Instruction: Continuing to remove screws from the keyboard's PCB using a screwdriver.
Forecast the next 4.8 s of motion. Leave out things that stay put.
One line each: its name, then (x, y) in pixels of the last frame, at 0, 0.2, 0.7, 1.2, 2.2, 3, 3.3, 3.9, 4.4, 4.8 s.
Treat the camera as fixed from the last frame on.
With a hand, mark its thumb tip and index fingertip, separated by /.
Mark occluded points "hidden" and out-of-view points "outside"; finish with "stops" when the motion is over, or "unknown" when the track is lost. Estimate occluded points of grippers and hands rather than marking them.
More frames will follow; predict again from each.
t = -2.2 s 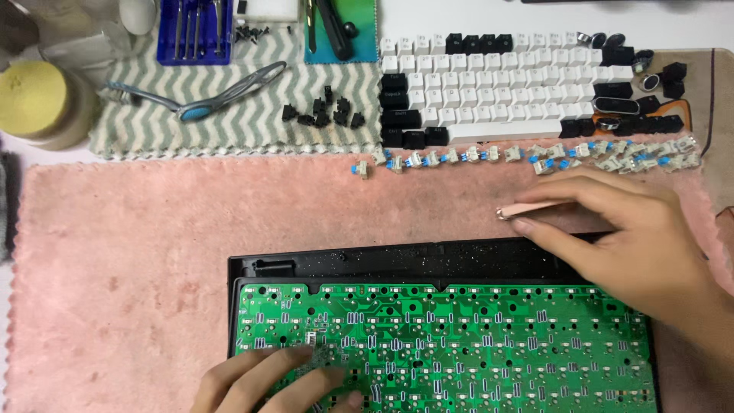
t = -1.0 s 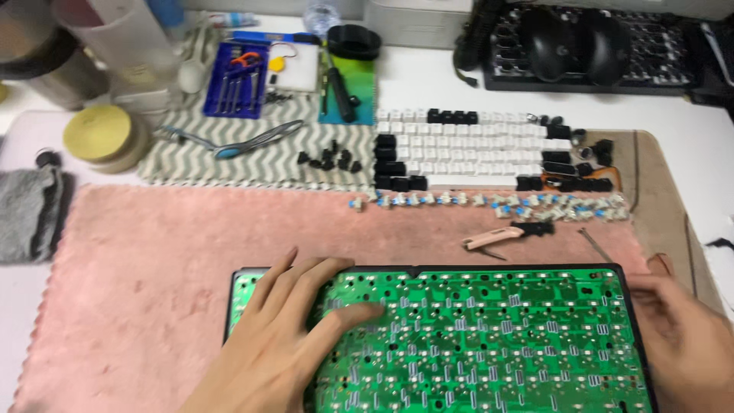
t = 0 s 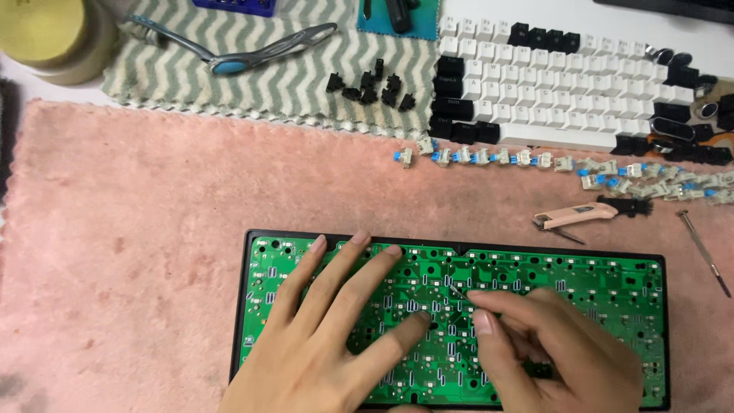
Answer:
thin metal precision screwdriver: (495, 318) (506, 316) (498, 346) (477, 338) stops
left hand: (439, 406)/(423, 322) (402, 332)/(438, 307) (425, 333)/(440, 299) (422, 354)/(440, 301) (419, 370)/(440, 296) (414, 365)/(442, 295) (406, 353)/(439, 299) (423, 376)/(439, 296) (402, 350)/(438, 303) (405, 353)/(439, 302)
right hand: (480, 307)/(467, 296) (485, 309)/(476, 285) (479, 324)/(468, 317) (469, 310)/(450, 303) (466, 319)/(448, 305) (463, 317)/(448, 304) (471, 325)/(448, 302) (467, 324)/(451, 304) stops

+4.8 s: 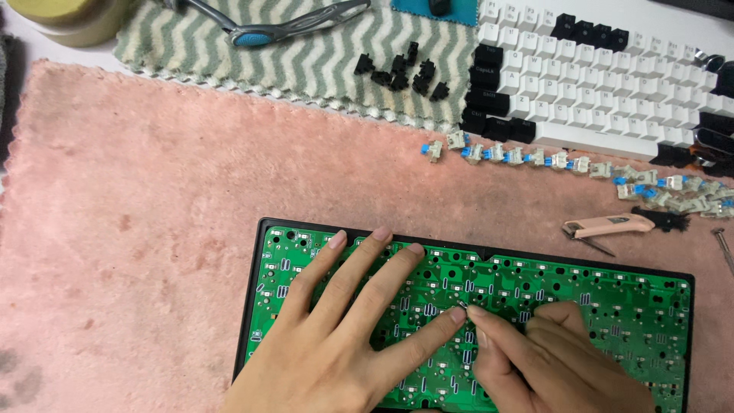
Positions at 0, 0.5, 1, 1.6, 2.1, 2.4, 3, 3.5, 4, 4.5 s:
left hand: (428, 361)/(465, 308) (435, 367)/(466, 305) (443, 380)/(464, 304) (427, 358)/(464, 306) (452, 401)/(467, 305) (449, 396)/(466, 307) (433, 369)/(464, 305) (443, 377)/(466, 310) outside/(469, 306) (460, 407)/(473, 302)
right hand: (482, 330)/(470, 308) (481, 336)/(469, 304) (485, 338)/(469, 303) (484, 335)/(468, 305) (485, 337)/(467, 309) (484, 332)/(468, 308) (483, 333)/(470, 305) (488, 333)/(471, 308) (487, 322)/(468, 301) (494, 321)/(471, 310)

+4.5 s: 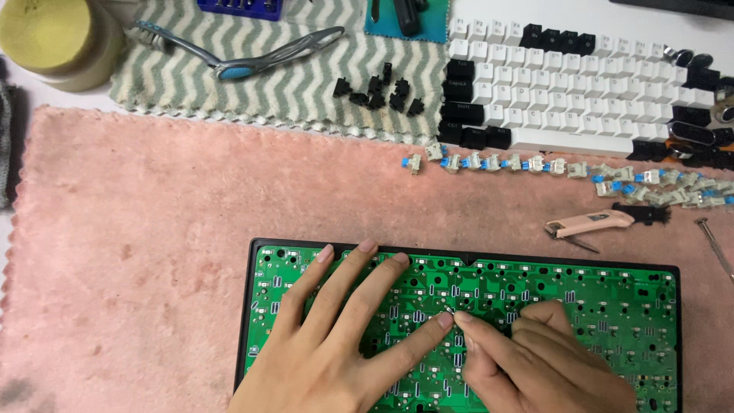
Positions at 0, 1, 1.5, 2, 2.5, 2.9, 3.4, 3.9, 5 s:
green keyboard PCB in black frame: (461, 337) (474, 336) (475, 333) (477, 336) (478, 335) (473, 334) (475, 334) (476, 335) (478, 340)
left hand: (443, 409)/(455, 307) outside/(457, 315) (457, 410)/(457, 311) outside/(446, 325) outside/(447, 325) outside/(447, 324) outside/(447, 326) outside/(446, 325) outside/(447, 330)

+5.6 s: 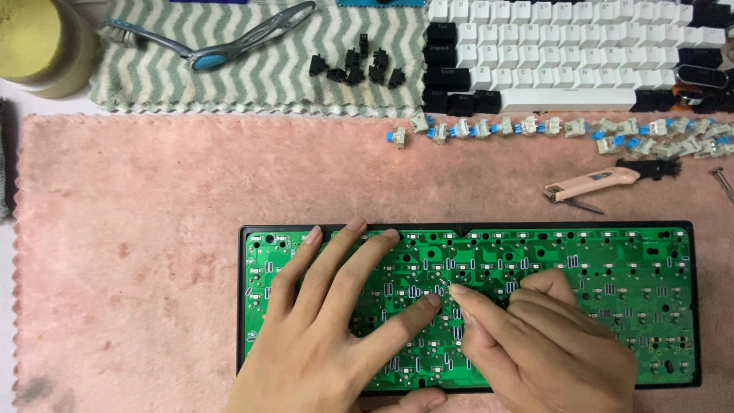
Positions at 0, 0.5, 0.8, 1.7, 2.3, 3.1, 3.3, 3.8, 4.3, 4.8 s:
left hand: (451, 393)/(438, 298) (446, 394)/(447, 285) (450, 391)/(449, 285) (444, 385)/(448, 290) stops

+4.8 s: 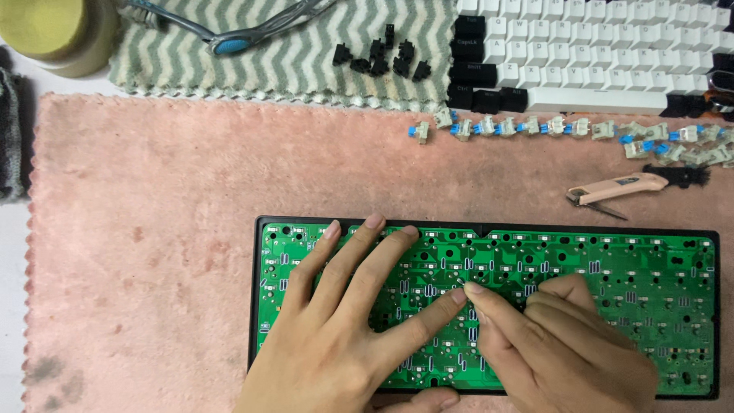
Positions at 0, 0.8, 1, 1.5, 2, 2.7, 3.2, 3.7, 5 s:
green keyboard PCB in black frame: (484, 306) (486, 309) (480, 310) (481, 320) (483, 325) (496, 345) (496, 316) (496, 293) (491, 298)
thin metal precision screwdriver: (500, 317) (524, 322) (549, 320) (589, 335) (641, 383) (587, 266) (510, 220) (502, 232) (502, 237)
left hand: (462, 393)/(465, 291) (462, 397)/(469, 292) (463, 399)/(474, 292) (444, 370)/(459, 283) outside/(464, 296) outside/(450, 283) (469, 408)/(433, 244) (439, 333)/(427, 235) (463, 363)/(455, 268)
right hand: (482, 309)/(464, 283) (509, 300)/(490, 279) (519, 289)/(512, 269) (538, 305)/(524, 274) (581, 351)/(573, 337) (543, 288)/(522, 265) (489, 246)/(473, 223) (485, 245)/(473, 233) (480, 247)/(474, 242)

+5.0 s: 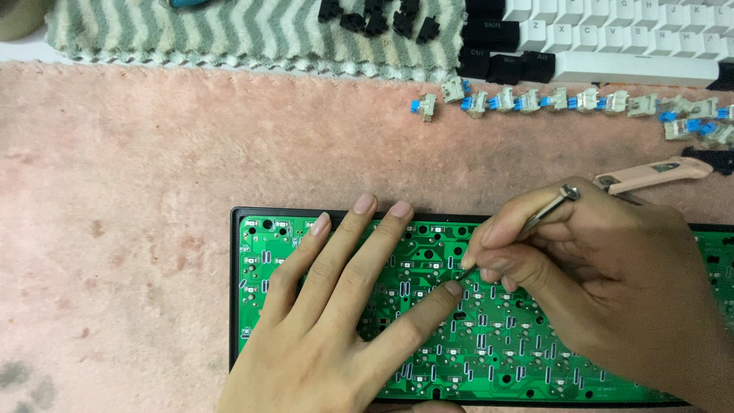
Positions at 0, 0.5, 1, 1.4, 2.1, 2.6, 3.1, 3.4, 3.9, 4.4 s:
thin metal precision screwdriver: (516, 234) (523, 234) (520, 236) (520, 236) (523, 235) (522, 240) (534, 231) (533, 240) (512, 256) (522, 255)
left hand: (472, 402)/(463, 278) (472, 394)/(461, 279) (463, 374)/(461, 277) (462, 369)/(459, 277) (461, 364)/(461, 276) (446, 342)/(460, 276) (435, 324)/(456, 282) (421, 320)/(456, 284) (417, 381)/(366, 237) (288, 233)/(238, 185)
right hand: (490, 245)/(483, 238) (492, 248)/(488, 236) (494, 242)/(491, 242) (490, 242)/(485, 237) (494, 241)/(488, 239) (493, 246)/(486, 242) (500, 241)/(499, 232) (502, 244)/(496, 247) (488, 267)/(487, 258) (497, 269)/(493, 262)

